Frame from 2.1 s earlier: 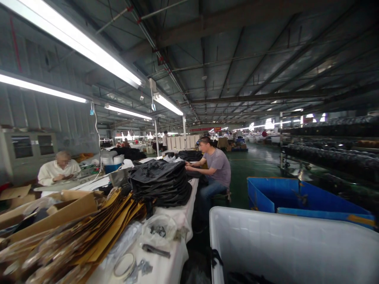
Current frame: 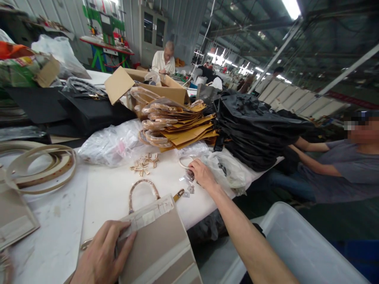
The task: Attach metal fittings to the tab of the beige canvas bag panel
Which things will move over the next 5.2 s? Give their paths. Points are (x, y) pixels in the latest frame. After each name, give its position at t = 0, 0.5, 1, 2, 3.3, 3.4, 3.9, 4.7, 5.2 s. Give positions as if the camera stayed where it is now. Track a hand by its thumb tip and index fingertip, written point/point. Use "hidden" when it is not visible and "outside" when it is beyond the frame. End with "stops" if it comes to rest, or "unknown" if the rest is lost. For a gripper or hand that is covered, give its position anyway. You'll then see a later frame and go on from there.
beige canvas bag panel with handle: (159, 254) (157, 258) (155, 263) (154, 264) (157, 270) (157, 268) (156, 264) outside outside
small silver metal fitting: hidden hidden hidden hidden hidden hidden (187, 176) (178, 185) (144, 212)
left hand: (145, 238)/(139, 230) (144, 238)/(139, 229) (145, 237)/(140, 230) (144, 237)/(141, 230) (143, 238)/(140, 230) (143, 238)/(140, 230) (142, 238)/(141, 229) (138, 245)/(136, 229) (138, 239)/(136, 240)
right hand: (202, 168)/(200, 170) (204, 168)/(203, 168) (203, 165)/(206, 164) (200, 173)/(203, 167) (195, 187)/(194, 181) (201, 184)/(199, 181) (204, 182)/(200, 179) (193, 187)/(192, 187) (157, 212)/(161, 207)

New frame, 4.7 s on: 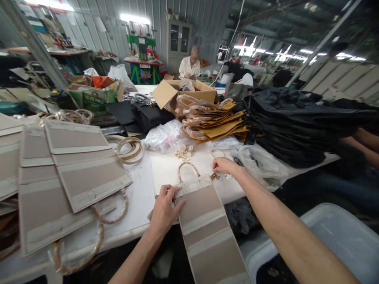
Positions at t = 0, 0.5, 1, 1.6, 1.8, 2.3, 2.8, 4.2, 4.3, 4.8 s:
beige canvas bag panel with handle: (206, 229) (204, 232) (200, 232) (200, 236) (200, 236) (200, 234) (207, 233) (212, 212) stops
small silver metal fitting: (214, 170) (197, 178) (187, 188) (182, 192) (181, 193) (183, 191) hidden hidden hidden hidden
left hand: (193, 201)/(190, 190) (193, 196)/(191, 197) (194, 197)/(192, 192) (195, 198)/(191, 191) (195, 198)/(191, 190) (193, 198)/(190, 188) (216, 194)/(219, 184) (219, 185)/(217, 184) stops
right hand: (227, 172)/(226, 171) (207, 177)/(207, 177) (198, 185)/(198, 186) (193, 191)/(192, 193) (193, 191)/(191, 193) (199, 193)/(197, 191) (222, 195)/(220, 186) (234, 171)/(231, 167) (234, 170)/(230, 166) (237, 164)/(237, 165)

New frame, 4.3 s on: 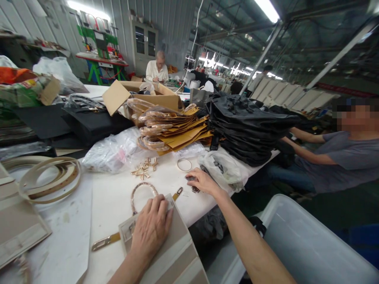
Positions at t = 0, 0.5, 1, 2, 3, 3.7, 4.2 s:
beige canvas bag panel with handle: (171, 254) (170, 253) (169, 246) (169, 251) (165, 268) (165, 272) (162, 278)
small silver metal fitting: hidden hidden hidden (187, 179) (169, 202) stops
left hand: (181, 211)/(178, 207) (181, 211)/(178, 207) (180, 211)/(178, 207) (181, 211)/(177, 200) (178, 210)/(176, 209) (178, 208)/(175, 200) (175, 207)/(175, 204)
right hand: (199, 184)/(196, 179) (203, 176)/(203, 177) (206, 173)/(205, 175) (199, 182)/(199, 182) (182, 204)/(184, 205) stops

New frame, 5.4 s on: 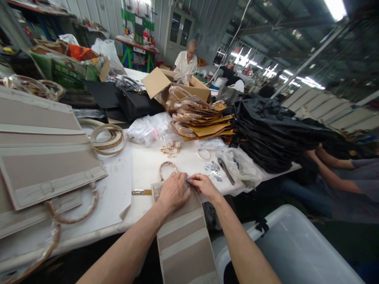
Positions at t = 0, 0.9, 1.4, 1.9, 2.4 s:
beige canvas bag panel with handle: (182, 230) (181, 224) (183, 222) (183, 224) (186, 212)
right hand: (198, 182)/(201, 184) (199, 182)/(199, 183) (200, 182)/(200, 183) (199, 182)/(199, 183) (209, 177)/(210, 175)

